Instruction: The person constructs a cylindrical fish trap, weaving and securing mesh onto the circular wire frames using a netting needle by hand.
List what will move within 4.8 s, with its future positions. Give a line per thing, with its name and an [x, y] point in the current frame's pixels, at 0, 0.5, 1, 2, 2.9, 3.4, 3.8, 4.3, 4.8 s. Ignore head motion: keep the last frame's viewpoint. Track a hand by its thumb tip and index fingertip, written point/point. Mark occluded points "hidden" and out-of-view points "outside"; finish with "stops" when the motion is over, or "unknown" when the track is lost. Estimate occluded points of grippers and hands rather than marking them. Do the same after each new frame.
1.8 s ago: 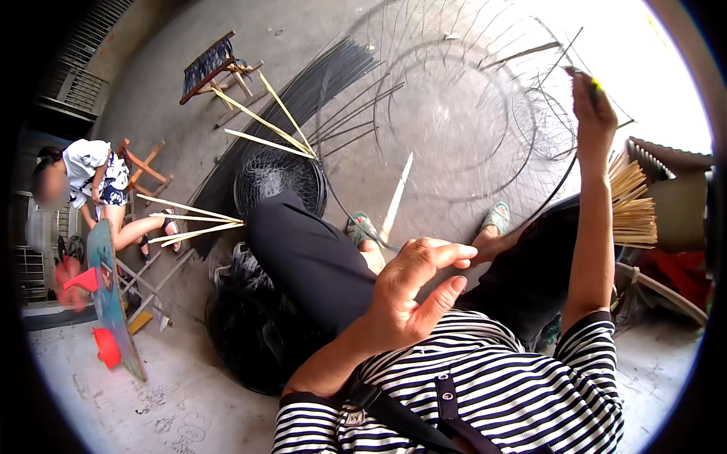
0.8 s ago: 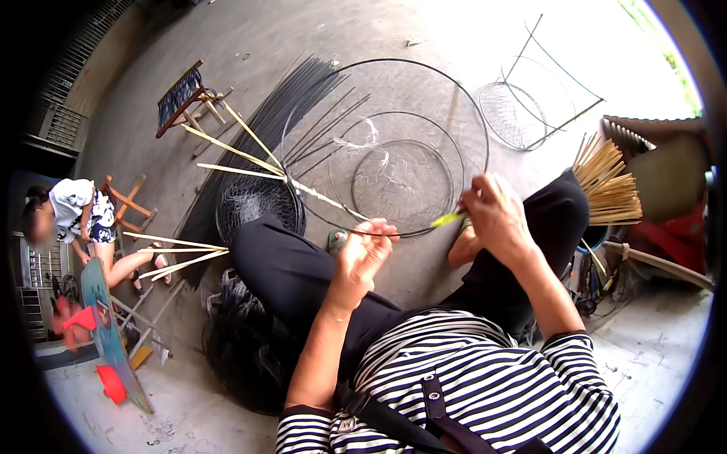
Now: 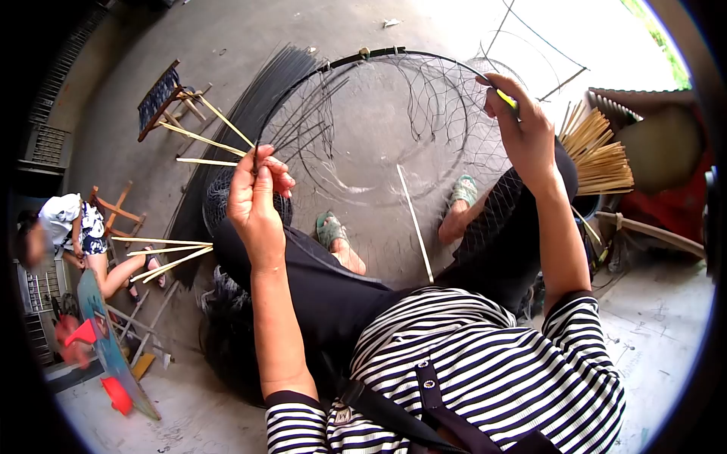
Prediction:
cylindrical mesh fish trap with wire hoops: [386, 153] [381, 143] [370, 135] [373, 118] [378, 110] [377, 112] [374, 114] [370, 116] [377, 109]
yellow netting needle: [508, 101] [470, 167] [467, 187] [409, 176] [430, 141] [423, 148] [429, 145] [414, 153] [352, 156]
left hand: [264, 165]/[269, 146] [314, 202]/[318, 198] [331, 213]/[319, 191] [384, 163]/[385, 156] [375, 166]/[383, 159] [382, 174]/[390, 166] [387, 176]/[390, 168] [388, 178]/[392, 172] [383, 178]/[383, 166]
right hand: [490, 100]/[487, 79] [484, 165]/[481, 156] [472, 171]/[470, 149] [416, 154]/[416, 138] [464, 161]/[447, 123] [451, 179]/[435, 135] [462, 169]/[445, 134] [444, 174]/[435, 141] [379, 171]/[376, 148]

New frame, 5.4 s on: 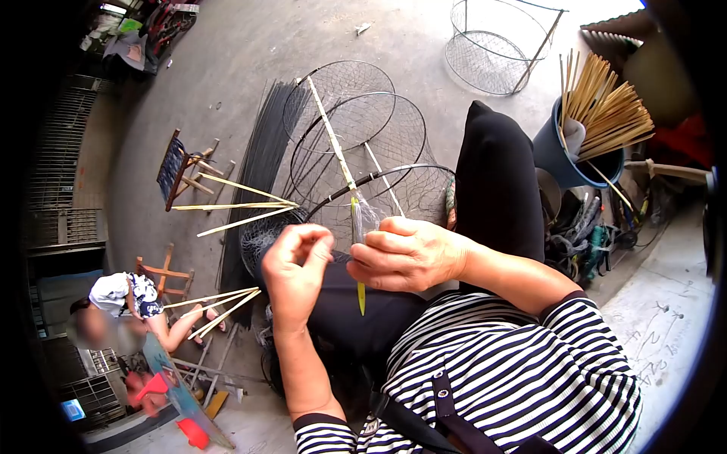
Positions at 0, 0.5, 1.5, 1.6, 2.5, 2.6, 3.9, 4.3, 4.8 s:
cylindrical mesh fish trap with wire hoops: [361, 157] [382, 145] [363, 165] [348, 172] [330, 174] [331, 172] [361, 160] [368, 150] [345, 159]
yellow netting needle: [359, 255] [367, 281] [438, 207] [401, 247] [387, 184] [375, 191] [363, 293] [362, 300] [356, 300]
left hand: [330, 239]/[327, 234] [366, 197]/[378, 175] [369, 270]/[377, 274] [314, 281]/[327, 285] [337, 216]/[355, 208] [343, 215]/[354, 214] [327, 233]/[322, 212] [398, 263]/[413, 228] [404, 263]/[400, 239]
right hand: [377, 272]/[361, 266] [381, 273]/[368, 269] [447, 208]/[429, 196] [426, 262]/[416, 249] [418, 187]/[406, 171] [404, 193]/[393, 178] [381, 278]/[366, 264] [387, 280]/[380, 267] [383, 284]/[381, 272]

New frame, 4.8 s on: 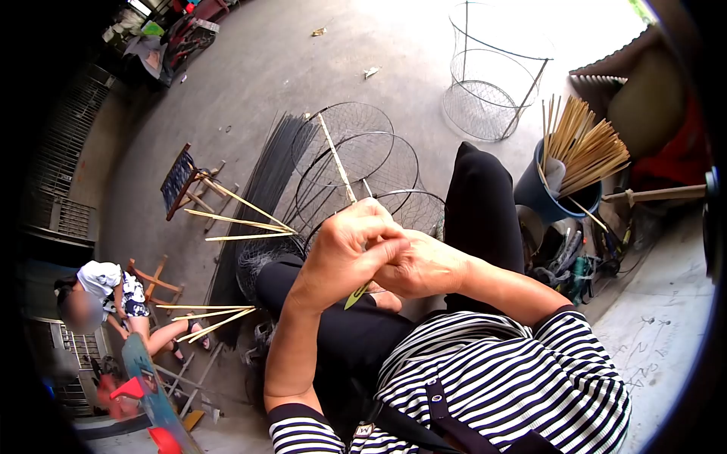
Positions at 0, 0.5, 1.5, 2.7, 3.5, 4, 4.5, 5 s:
cylindrical mesh fish trap with wire hoops: [361, 173] [339, 189] [340, 167] [345, 192] [375, 224] [348, 241] [365, 229] [337, 264]
yellow netting needle: [358, 295] [364, 298] [336, 215] [403, 178] [432, 131] [373, 203] [350, 239] [324, 194]
left hand: [404, 254]/[401, 233] [315, 201]/[315, 199] [340, 208]/[347, 210] [327, 233]/[325, 231] [387, 257]/[383, 252] [419, 347]/[424, 334] [367, 335]/[347, 320] [271, 280]/[271, 279]
right hand: [382, 282]/[381, 272] [380, 282]/[365, 277] [335, 232]/[324, 203] [408, 185]/[401, 167] [424, 151]/[424, 149] [402, 185]/[364, 164] [344, 288]/[334, 277] [285, 245]/[292, 244]

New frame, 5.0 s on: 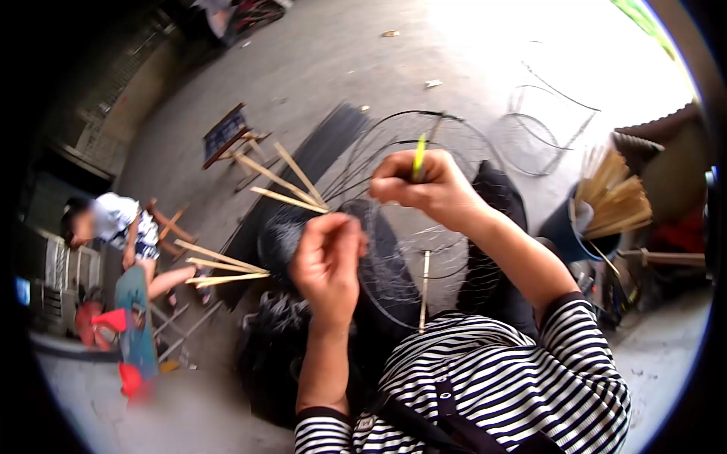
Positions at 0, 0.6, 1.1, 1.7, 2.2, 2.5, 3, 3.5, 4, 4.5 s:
cylindrical mesh fish trap with wire hoops: [415, 221] [413, 220] [417, 216] [453, 200] [455, 191] [460, 215] [447, 213] [434, 210] [440, 200] [426, 215]
yellow netting needle: [419, 159] [403, 172] [430, 179] [515, 205] [507, 183] [471, 191] [457, 157] [465, 154] [548, 205] [483, 284]
left hand: [348, 222]/[348, 221] [355, 232]/[355, 227] [355, 245]/[359, 244] [365, 254]/[371, 217] [458, 217]/[454, 212] [433, 194]/[430, 198] [376, 180]/[399, 190] [404, 206]/[407, 186] [425, 282]/[416, 280] [434, 307]/[437, 298]
right hand: [372, 193]/[376, 195] [359, 189]/[360, 197] [398, 190]/[397, 188] [488, 240]/[480, 227] [476, 213]/[476, 203] [447, 215]/[448, 201] [419, 184]/[423, 192] [422, 167]/[415, 177] [488, 225]/[491, 195] [509, 285]/[496, 277]

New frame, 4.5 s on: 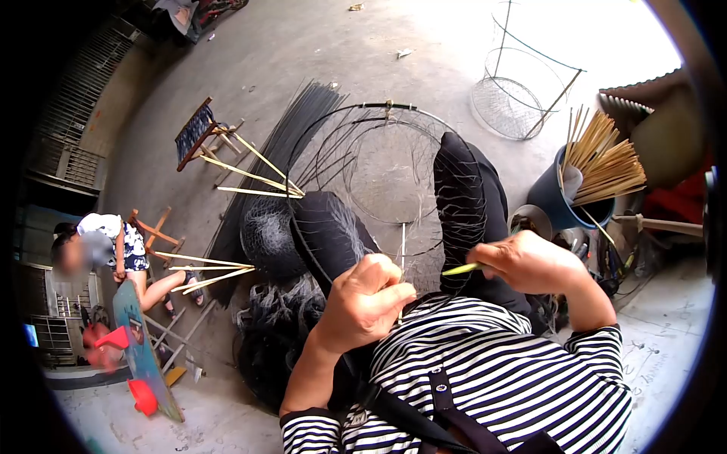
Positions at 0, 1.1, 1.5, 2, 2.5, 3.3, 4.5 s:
cylindrical mesh fish trap with wire hoops: [392, 199] [375, 191] [376, 191] [377, 190] [376, 189] [371, 182] [375, 188]
yellow netting needle: [463, 269] [417, 145] [414, 141] [407, 141] [339, 118] [686, 215] [394, 133]
left hand: [409, 300]/[410, 292] [410, 311]/[404, 312] [412, 312]/[406, 312] [415, 313]/[409, 313] [419, 283]/[412, 284] [412, 287]/[407, 283] [410, 298]/[413, 293]
right hand: [493, 269]/[478, 260] [459, 165]/[436, 138] [447, 161]/[434, 134] [441, 158]/[427, 136] [357, 125]/[360, 110] [626, 198]/[612, 182] [419, 136]/[404, 124]

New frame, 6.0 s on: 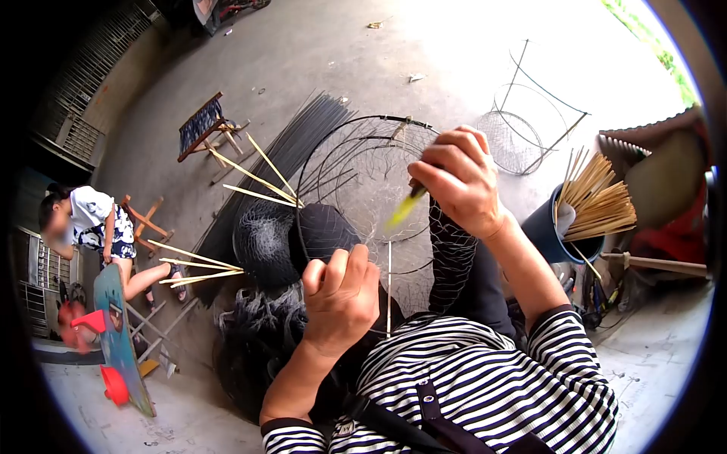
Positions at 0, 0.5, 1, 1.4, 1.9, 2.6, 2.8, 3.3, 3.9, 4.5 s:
cylindrical mesh fish trap with wire hoops: [386, 210] [384, 210] [394, 208] [389, 215] [383, 212] [382, 212] [386, 211] [392, 214] [380, 220] [379, 225]
yellow netting needle: [408, 204] [449, 173] [526, 372] [468, 192] [410, 187] [400, 216] [462, 179] [497, 207] [412, 209] [361, 222]
left hand: [366, 273]/[370, 273] [392, 286]/[395, 280] [432, 320]/[430, 311] [412, 321]/[412, 318] [411, 323]/[416, 319] [377, 289]/[379, 291] [391, 287]/[388, 288] [415, 315]/[418, 312] [407, 336]/[403, 336] [426, 328]/[421, 326]
right hand: [418, 181]/[415, 164] [451, 197]/[451, 155] [522, 382]/[494, 398] [481, 212]/[481, 182] [434, 195]/[424, 177] [425, 204]/[396, 180] [435, 226]/[420, 190] [494, 220]/[499, 188] [438, 217]/[426, 199] [380, 235]/[374, 206]

